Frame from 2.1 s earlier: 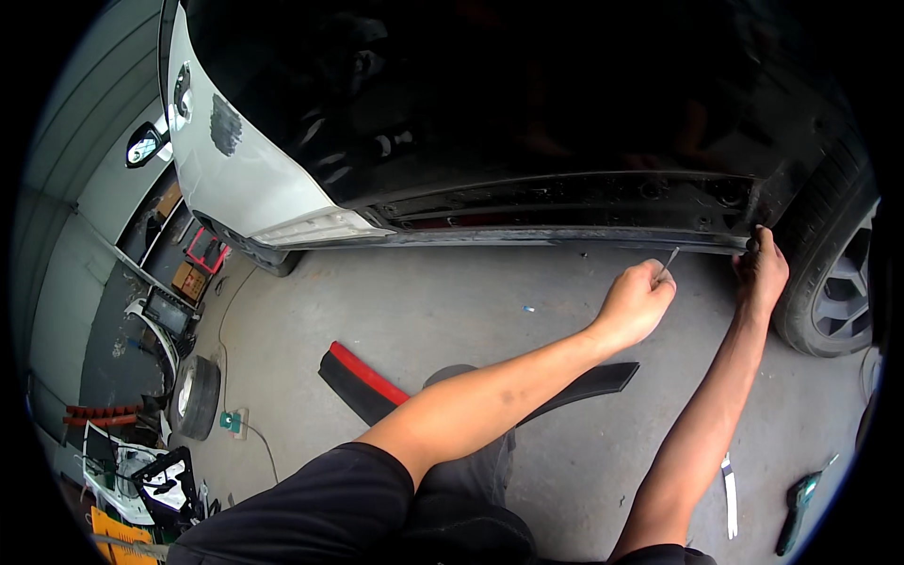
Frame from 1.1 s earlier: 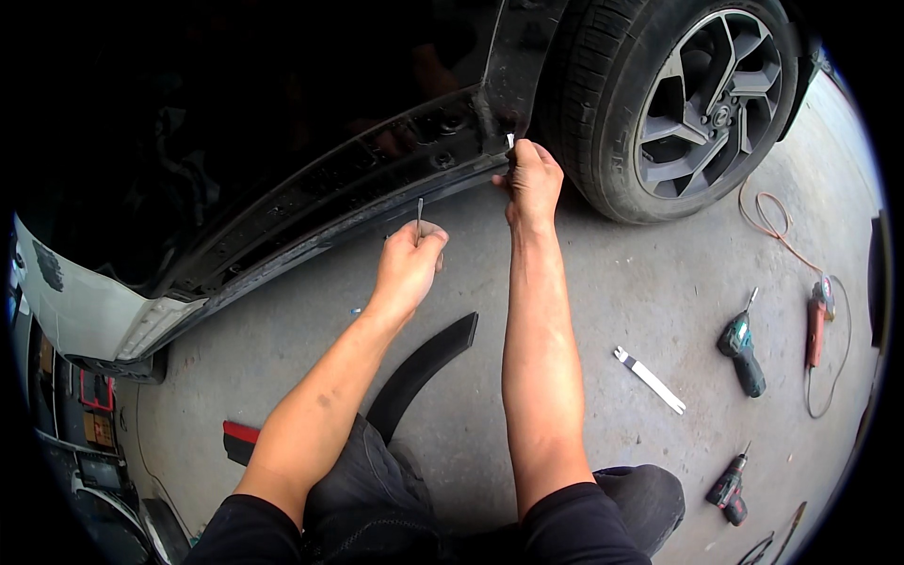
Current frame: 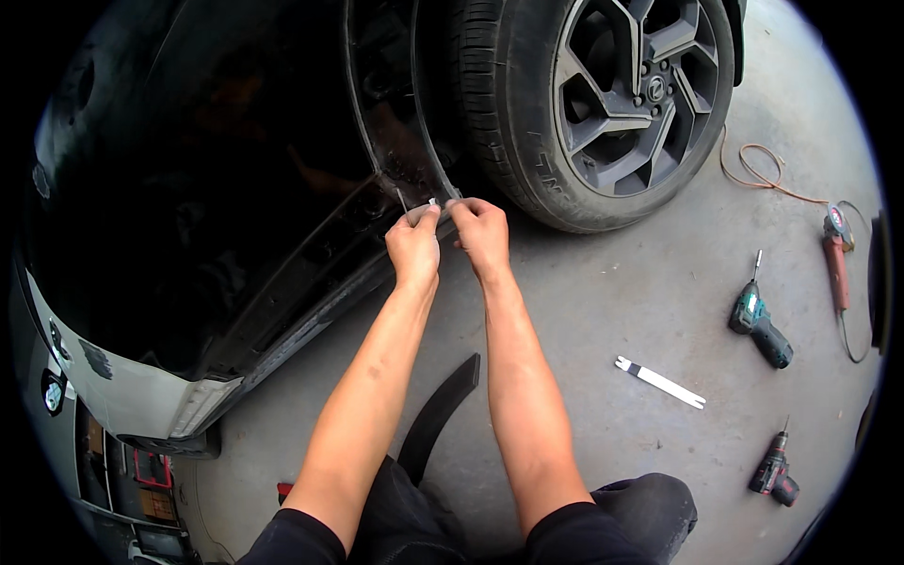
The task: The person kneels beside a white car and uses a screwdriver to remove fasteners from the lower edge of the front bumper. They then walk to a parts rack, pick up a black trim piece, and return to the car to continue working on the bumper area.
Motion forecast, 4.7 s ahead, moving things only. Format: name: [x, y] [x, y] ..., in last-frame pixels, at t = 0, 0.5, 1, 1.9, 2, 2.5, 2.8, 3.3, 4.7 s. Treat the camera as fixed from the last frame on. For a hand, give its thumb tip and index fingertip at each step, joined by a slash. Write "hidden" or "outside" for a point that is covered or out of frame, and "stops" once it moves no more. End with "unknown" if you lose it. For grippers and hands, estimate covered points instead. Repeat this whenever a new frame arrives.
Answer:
small screwdriver with blue handle: [407, 212] [409, 216] [416, 222] [425, 316] [429, 320] [419, 317] [403, 295] [397, 252] [400, 220]
left hand: [434, 207]/[438, 209] [429, 212]/[433, 216] [435, 220]/[439, 224] [436, 321]/[431, 325] [445, 326]/[438, 333] [433, 321]/[426, 316] [420, 297]/[421, 294] [421, 245]/[427, 244] [434, 212]/[442, 214]
right hand: [452, 203]/[449, 211] [435, 202]/[433, 206] [440, 204]/[437, 209] [431, 202]/[439, 211] [432, 200]/[439, 209] [437, 199]/[437, 210] [437, 203]/[434, 210] [446, 208]/[439, 212] [444, 204]/[438, 208]

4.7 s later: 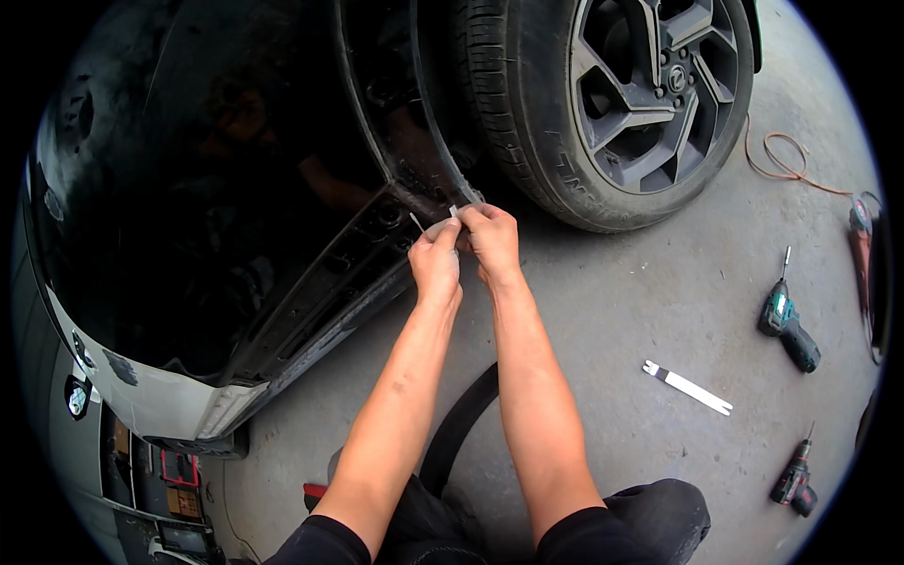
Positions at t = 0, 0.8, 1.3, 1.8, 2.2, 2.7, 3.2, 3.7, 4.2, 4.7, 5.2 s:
small screwdriver with blue handle: [420, 227] [429, 232] [433, 237] [437, 242] [440, 245] [456, 321] [451, 315] [420, 298] [423, 308] [430, 313] [422, 308]
left hand: [454, 219]/[463, 220] [459, 226]/[467, 228] [462, 233]/[469, 235] [465, 241]/[473, 244] [469, 244]/[476, 248] [477, 322]/[467, 329] [468, 315]/[467, 314] [443, 305]/[445, 300] [441, 311]/[445, 310] [447, 313]/[450, 313] [439, 310]/[443, 311]

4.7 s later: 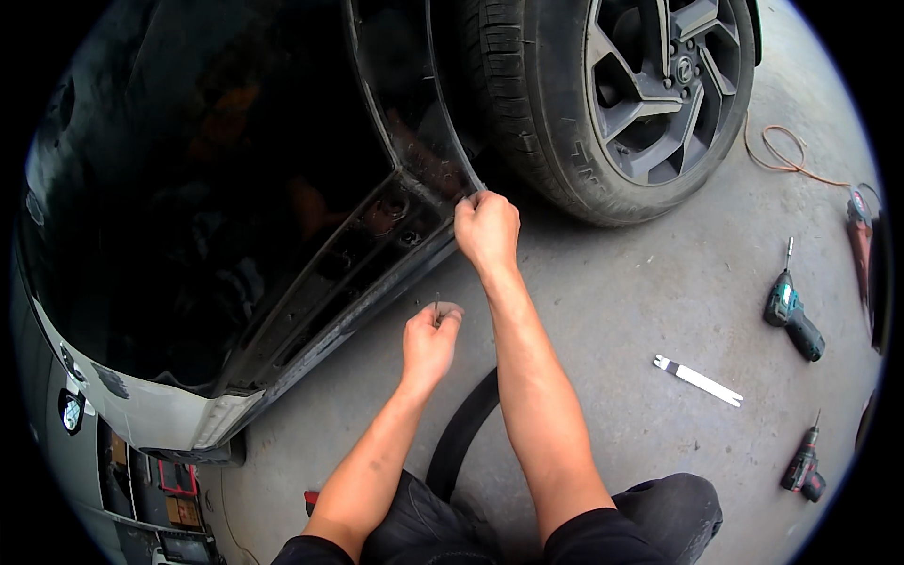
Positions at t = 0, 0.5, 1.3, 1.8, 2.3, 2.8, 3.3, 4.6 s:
small screwdriver with blue handle: [436, 312] [428, 306] [419, 303] stops
left hand: [455, 312]/[458, 311] [447, 308]/[450, 309] [436, 303]/[440, 303] [432, 306]/[436, 305] stops
right hand: [468, 200]/[468, 210] [468, 204]/[467, 212] [481, 201]/[471, 206] [474, 195]/[467, 205] [525, 184]/[514, 197] [484, 198]/[485, 204] [478, 191]/[471, 202] [480, 203]/[482, 202]

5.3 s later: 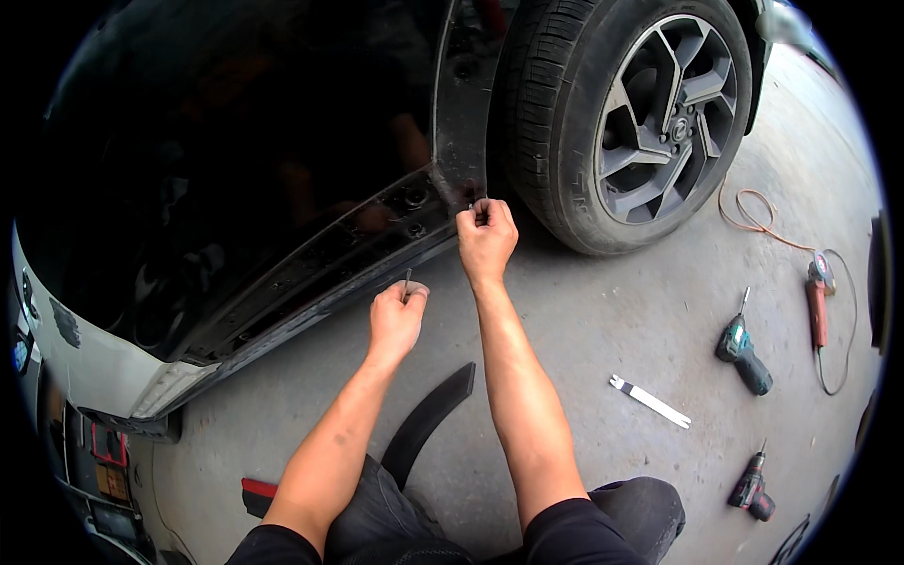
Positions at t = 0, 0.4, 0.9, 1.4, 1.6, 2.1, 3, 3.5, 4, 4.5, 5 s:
left hand: [421, 292]/[422, 293] [425, 289]/[428, 291] [420, 290]/[421, 292] [418, 290]/[420, 291] [418, 290]/[420, 293] [420, 294]/[422, 296] [422, 289]/[422, 291] [418, 290]/[419, 291] [424, 274]/[425, 274] [420, 282]/[422, 283] [411, 279]/[413, 282]
right hand: [471, 211]/[476, 213] [484, 216]/[485, 217] [482, 223]/[485, 232] [476, 236]/[473, 241] [462, 220]/[456, 232] [460, 212]/[457, 225] [457, 230]/[467, 223] [454, 228]/[460, 235] [454, 254]/[458, 250] [463, 221]/[471, 219] [463, 234]/[466, 235]

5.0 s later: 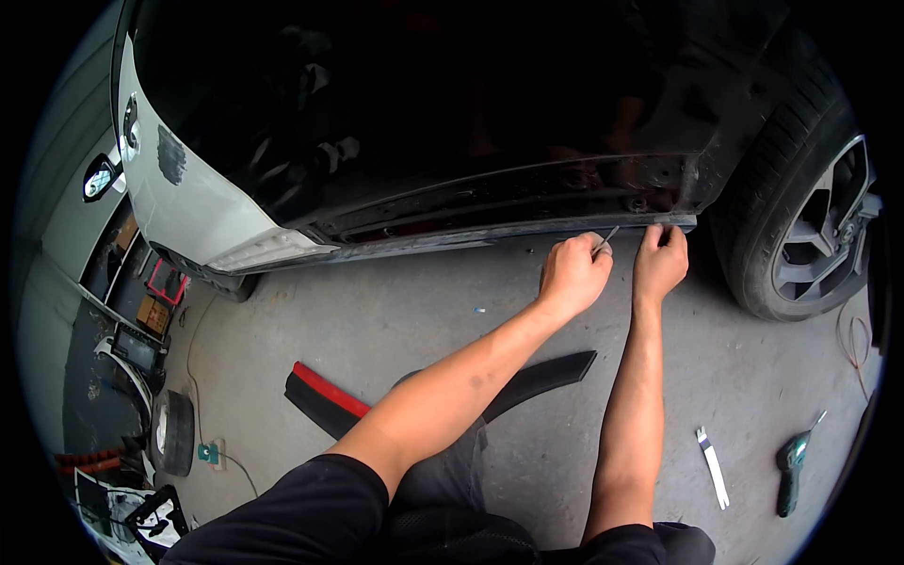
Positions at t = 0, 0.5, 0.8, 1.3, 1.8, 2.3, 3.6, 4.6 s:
small screwdriver with blue handle: [603, 243] [588, 255] [567, 287] [525, 320] [528, 316] [539, 310] stops
left hand: [603, 249]/[600, 252] [590, 279]/[587, 288] [414, 266]/[420, 269] [374, 244]/[379, 245] stops
right hand: [659, 228]/[660, 229] [593, 249]/[575, 252] [569, 264]/[557, 277] [516, 306]/[516, 321] [517, 308]/[515, 323] [526, 305]/[525, 317] stops

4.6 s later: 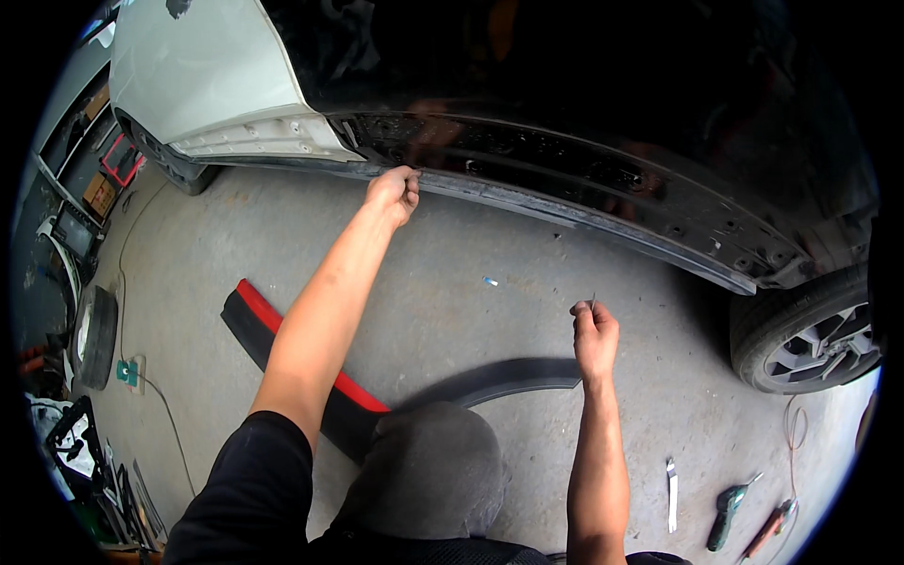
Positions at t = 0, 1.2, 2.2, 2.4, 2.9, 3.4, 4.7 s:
small screwdriver with blue handle: [593, 311] [459, 198] [452, 211] [461, 210] [440, 211] [455, 188] [472, 225]
left hand: [414, 171]/[414, 172] [424, 199]/[428, 200] [425, 175]/[422, 177] [425, 178]/[423, 179] [419, 185]/[421, 180] [422, 175]/[423, 181] [429, 176]/[427, 178]
right hand: [581, 304]/[573, 315] [439, 192]/[438, 197] [438, 205]/[438, 215] [446, 200]/[442, 206] [429, 177]/[425, 188] [434, 180]/[429, 187] [459, 220]/[454, 227]

